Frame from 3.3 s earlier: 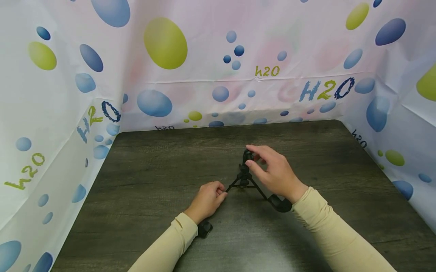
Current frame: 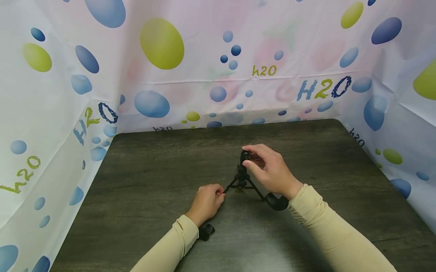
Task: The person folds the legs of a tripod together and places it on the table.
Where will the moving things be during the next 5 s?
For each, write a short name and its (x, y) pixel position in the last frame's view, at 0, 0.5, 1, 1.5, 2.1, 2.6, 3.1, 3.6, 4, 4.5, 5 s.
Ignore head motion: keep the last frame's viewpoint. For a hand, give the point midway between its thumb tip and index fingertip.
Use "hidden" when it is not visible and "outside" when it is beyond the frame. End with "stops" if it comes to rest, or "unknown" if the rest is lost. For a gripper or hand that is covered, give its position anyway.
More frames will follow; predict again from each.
small black tripod: (242, 174) (240, 174) (239, 174) (239, 175) (239, 175) (237, 175) (235, 175) stops
right hand: (244, 157) (241, 157) (240, 157) (240, 158) (239, 158) (238, 158) (236, 159) (234, 158) stops

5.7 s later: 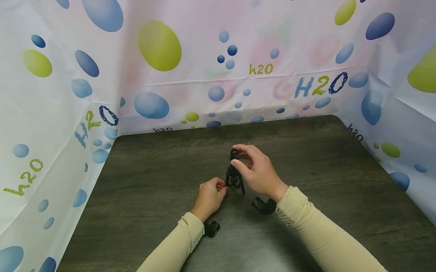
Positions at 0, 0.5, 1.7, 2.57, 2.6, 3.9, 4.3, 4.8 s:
right hand: (233, 155) (244, 163) (243, 187) (242, 187) (242, 187) (239, 189) (236, 192) (232, 193)

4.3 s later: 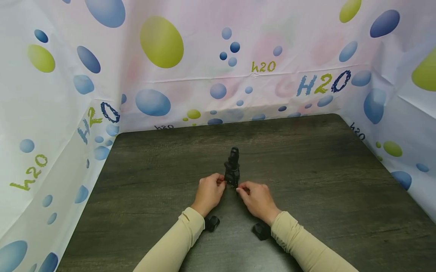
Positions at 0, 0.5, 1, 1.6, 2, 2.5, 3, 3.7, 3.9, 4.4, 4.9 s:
left hand: (225, 181) (226, 179) (227, 178) (230, 190) (231, 189) (228, 186) (228, 185) (228, 185) (227, 184) (225, 181) (226, 180)
right hand: (237, 190) (233, 191) (232, 191) (243, 181) (243, 181) (243, 184) (242, 185) (242, 185) (241, 186) (238, 190) (235, 193)

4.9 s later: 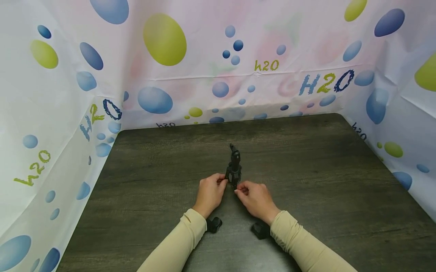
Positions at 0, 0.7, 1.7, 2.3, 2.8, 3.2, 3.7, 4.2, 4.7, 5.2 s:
small black tripod: (234, 167) (235, 168) (234, 171) (236, 171) (234, 169) (230, 166) (230, 168) (229, 172) (229, 178) (230, 181)
left hand: (227, 178) (227, 177) (227, 155) (237, 157) (231, 155) (215, 151) (207, 155) (203, 163) (202, 171) (205, 178)
right hand: (236, 191) (233, 193) (244, 181) (239, 183) (241, 182) (246, 179) (250, 176) (251, 177) (252, 180) (253, 181)

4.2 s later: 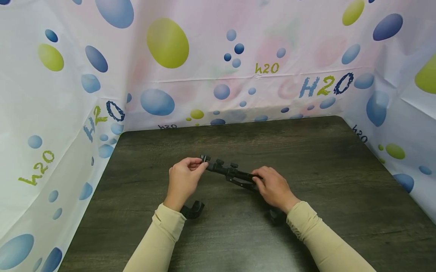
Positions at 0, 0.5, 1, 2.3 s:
small black tripod: (230, 173) (230, 178) (231, 182) (232, 185)
left hand: (204, 164) (204, 172) (206, 178) (208, 185)

